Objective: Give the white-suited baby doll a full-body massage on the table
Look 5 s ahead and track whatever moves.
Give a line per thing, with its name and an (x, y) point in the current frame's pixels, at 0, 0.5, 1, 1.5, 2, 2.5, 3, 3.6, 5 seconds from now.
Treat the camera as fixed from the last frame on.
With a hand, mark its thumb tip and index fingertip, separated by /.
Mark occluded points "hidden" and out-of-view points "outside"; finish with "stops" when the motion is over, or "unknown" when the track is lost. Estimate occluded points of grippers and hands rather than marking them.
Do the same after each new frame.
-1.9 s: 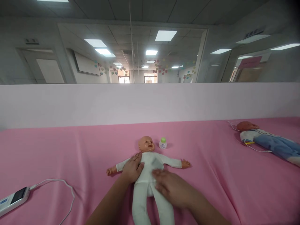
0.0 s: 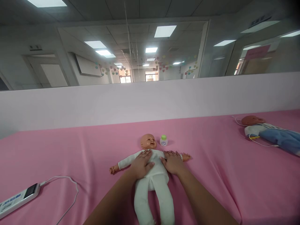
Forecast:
left hand: (154, 164)/(153, 153) (144, 159)/(142, 152) (145, 161)/(143, 152) (144, 159)/(142, 152) (162, 182)/(162, 165) (151, 163)/(148, 152) (147, 162)/(145, 153) (147, 162)/(145, 153) (121, 158)/(117, 153)
right hand: (161, 158)/(164, 152) (159, 168)/(157, 158) (149, 168)/(148, 156) (161, 161)/(162, 152) (161, 161)/(162, 153) (160, 161)/(161, 152) (155, 198)/(151, 174) (157, 161)/(159, 150) unknown

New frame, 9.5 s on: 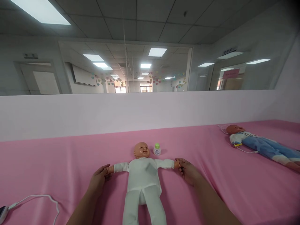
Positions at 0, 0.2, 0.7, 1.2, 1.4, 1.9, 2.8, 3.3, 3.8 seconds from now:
left hand: (109, 169)/(110, 165) (111, 169)/(110, 164) (113, 168)/(112, 166) (111, 169)/(110, 164) (112, 170)/(111, 165) (111, 166)/(112, 167) (112, 167)/(111, 171) (112, 169)/(110, 166) (118, 165)/(116, 167)
right hand: (177, 161)/(177, 160) (178, 162)/(176, 160) (176, 163)/(177, 164) (176, 161)/(176, 162) (177, 164)/(174, 161) (175, 163)/(177, 166) (174, 166)/(176, 167) (177, 161)/(176, 160) (172, 160)/(172, 161)

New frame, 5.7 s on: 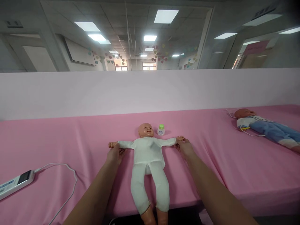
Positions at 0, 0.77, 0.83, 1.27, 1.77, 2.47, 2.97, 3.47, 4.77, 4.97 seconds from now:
left hand: (120, 145)/(120, 144) (141, 154)/(143, 147) (141, 153)/(143, 147) (120, 141)/(121, 141) (130, 144)/(130, 141) (138, 154)/(140, 147) (119, 143)/(121, 145) (135, 149)/(134, 145) (126, 143)/(124, 141) (121, 144)/(120, 143)
right hand: (176, 138)/(178, 136) (159, 155)/(150, 151) (159, 154)/(151, 151) (173, 138)/(175, 135) (168, 142)/(170, 136) (161, 154)/(154, 149) (175, 139)/(176, 139) (165, 146)/(164, 138) (173, 139)/(174, 135) (174, 140)/(175, 139)

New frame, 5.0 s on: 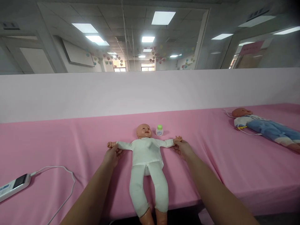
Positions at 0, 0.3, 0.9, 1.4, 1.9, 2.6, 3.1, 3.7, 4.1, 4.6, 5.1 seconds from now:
left hand: (120, 145)/(119, 145) (122, 143)/(121, 143) (132, 158)/(142, 151) (125, 144)/(125, 143) (122, 142)/(121, 142) (137, 156)/(140, 149) (121, 144)/(120, 143) (119, 143)/(119, 143) (133, 151)/(133, 146) (136, 151)/(134, 147) (119, 144)/(119, 144)
right hand: (173, 141)/(174, 140) (171, 139)/(173, 136) (161, 156)/(152, 154) (171, 139)/(172, 136) (173, 137)/(175, 136) (160, 156)/(152, 151) (172, 139)/(173, 138) (172, 140)/(174, 138) (162, 150)/(159, 144) (162, 149)/(161, 143) (174, 138)/(176, 138)

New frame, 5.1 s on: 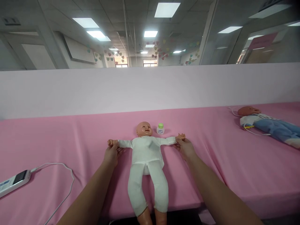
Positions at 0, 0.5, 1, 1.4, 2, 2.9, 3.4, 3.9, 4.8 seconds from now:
left hand: (119, 142)/(118, 142) (135, 152)/(133, 146) (135, 151)/(134, 145) (118, 142)/(118, 143) (136, 155)/(141, 148) (117, 144)/(116, 143) (134, 149)/(134, 145) (138, 153)/(140, 148) (129, 143)/(129, 140)
right hand: (175, 137)/(177, 137) (162, 150)/(159, 144) (162, 150)/(158, 143) (176, 138)/(176, 138) (160, 155)/(153, 151) (175, 139)/(177, 139) (163, 149)/(161, 142) (160, 154)/(155, 150) (170, 135)/(174, 129)

